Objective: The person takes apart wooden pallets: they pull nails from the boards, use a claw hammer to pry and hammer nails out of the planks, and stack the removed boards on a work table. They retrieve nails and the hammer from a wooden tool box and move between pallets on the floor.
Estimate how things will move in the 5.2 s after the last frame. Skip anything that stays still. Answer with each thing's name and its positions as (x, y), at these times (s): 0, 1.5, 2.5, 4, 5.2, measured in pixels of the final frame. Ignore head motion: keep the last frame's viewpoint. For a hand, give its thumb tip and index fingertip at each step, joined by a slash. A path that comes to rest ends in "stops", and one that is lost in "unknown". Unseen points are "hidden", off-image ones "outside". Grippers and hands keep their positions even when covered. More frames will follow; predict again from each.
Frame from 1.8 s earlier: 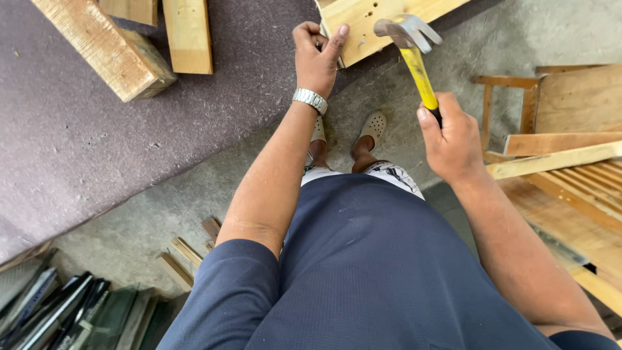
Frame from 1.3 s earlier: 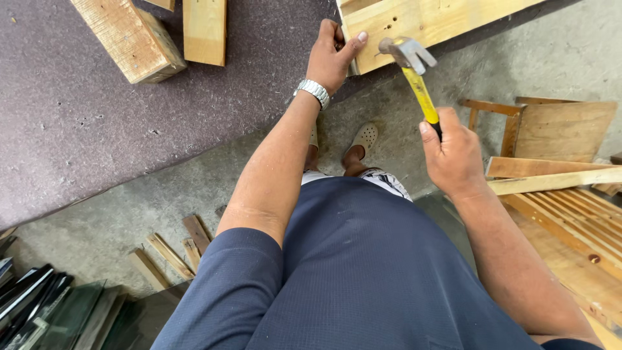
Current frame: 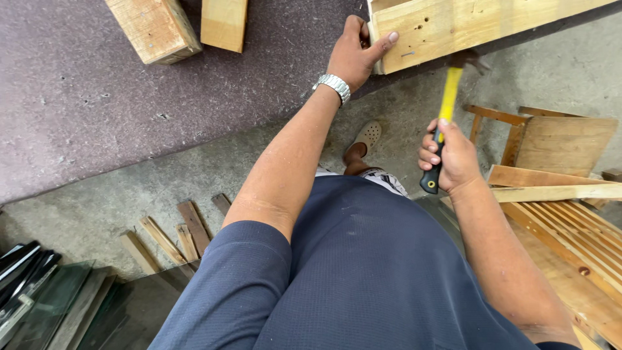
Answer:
yellow-handled claw hammer: (448, 105) (541, 136) (439, 107) (446, 110) (579, 56)
left hand: (397, 38)/(368, 40) (398, 39)/(367, 40) (394, 38)/(365, 38) (381, 41)/(359, 45) (536, 37)/outside
right hand: (442, 122)/(433, 130) (476, 147)/(482, 142) (447, 142)/(457, 137) (432, 135)/(447, 131) (568, 69)/(564, 76)

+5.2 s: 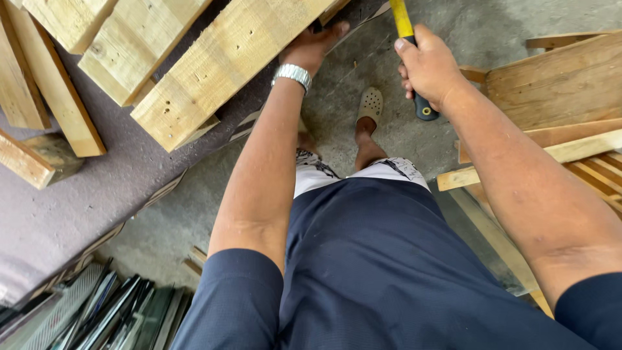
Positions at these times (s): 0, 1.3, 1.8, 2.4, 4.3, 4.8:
yellow-handled claw hammer: (404, 24) (388, 36) (406, 95) (404, 96) hidden hidden
right hand: (398, 43)/(403, 50) (373, 36)/(377, 51) (372, 37)/(378, 56) (374, 38)/(374, 54) unknown

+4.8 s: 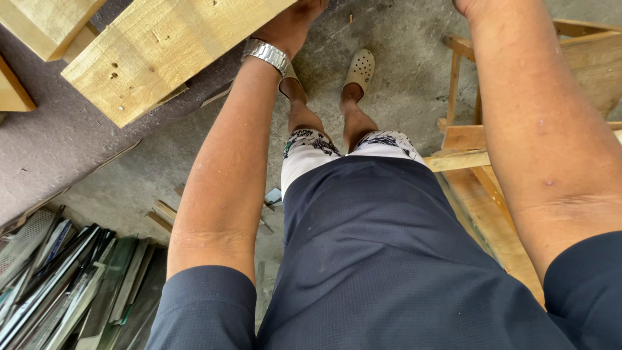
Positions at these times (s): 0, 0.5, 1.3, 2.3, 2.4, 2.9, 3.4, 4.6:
yellow-handled claw hammer: hidden (409, 7) (278, 63) (313, 75) (334, 83) (344, 85) (332, 60) (345, 77)
left hand: outside (317, 41)/(293, 37) (211, 116)/(222, 116) (232, 123)/(218, 99) (259, 101)/(238, 71) (318, 29)/(295, 4) (315, 13)/outside (317, 10)/outside

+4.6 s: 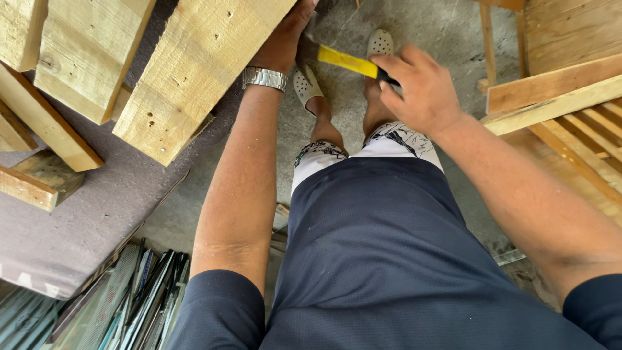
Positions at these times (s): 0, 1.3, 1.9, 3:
yellow-handled claw hammer: (355, 64) (402, 17) (401, 20) (454, 57)
left hand: (314, 6)/outside outside outside (347, 123)/(359, 121)
right hand: (384, 86)/(375, 58) (419, 60)/(408, 45) (413, 63)/(407, 45) (471, 86)/(469, 70)

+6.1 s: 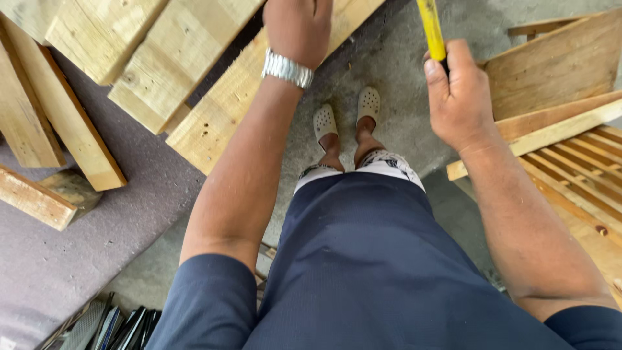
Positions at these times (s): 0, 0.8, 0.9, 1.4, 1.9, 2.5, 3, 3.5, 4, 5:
yellow-handled claw hammer: (433, 34) (424, 17) (436, 4) (425, 16) outside hidden hidden (448, 91) (441, 168) (474, 124)
right hand: (435, 65)/(439, 65) (427, 57)/(436, 57) (443, 53)/(450, 56) (435, 60)/(445, 61) (503, 59)/(507, 58) (619, 63)/(613, 54) (589, 60)/(592, 49) (438, 119)/(443, 126) (437, 181)/(441, 185) (475, 142)/(480, 139)

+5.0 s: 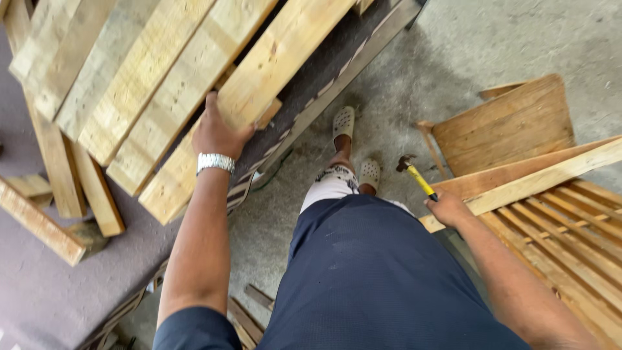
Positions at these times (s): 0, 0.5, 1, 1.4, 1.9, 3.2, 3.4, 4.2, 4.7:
yellow-handled claw hammer: (422, 183) (465, 136) (518, 140) outside outside outside outside outside hidden
left hand: (253, 129)/(211, 97) (305, 33)/(298, 35) outside outside outside outside outside outside outside
right hand: (423, 199)/(431, 197) (461, 159)/(468, 159) (513, 141)/(509, 157) outside outside outside outside outside outside

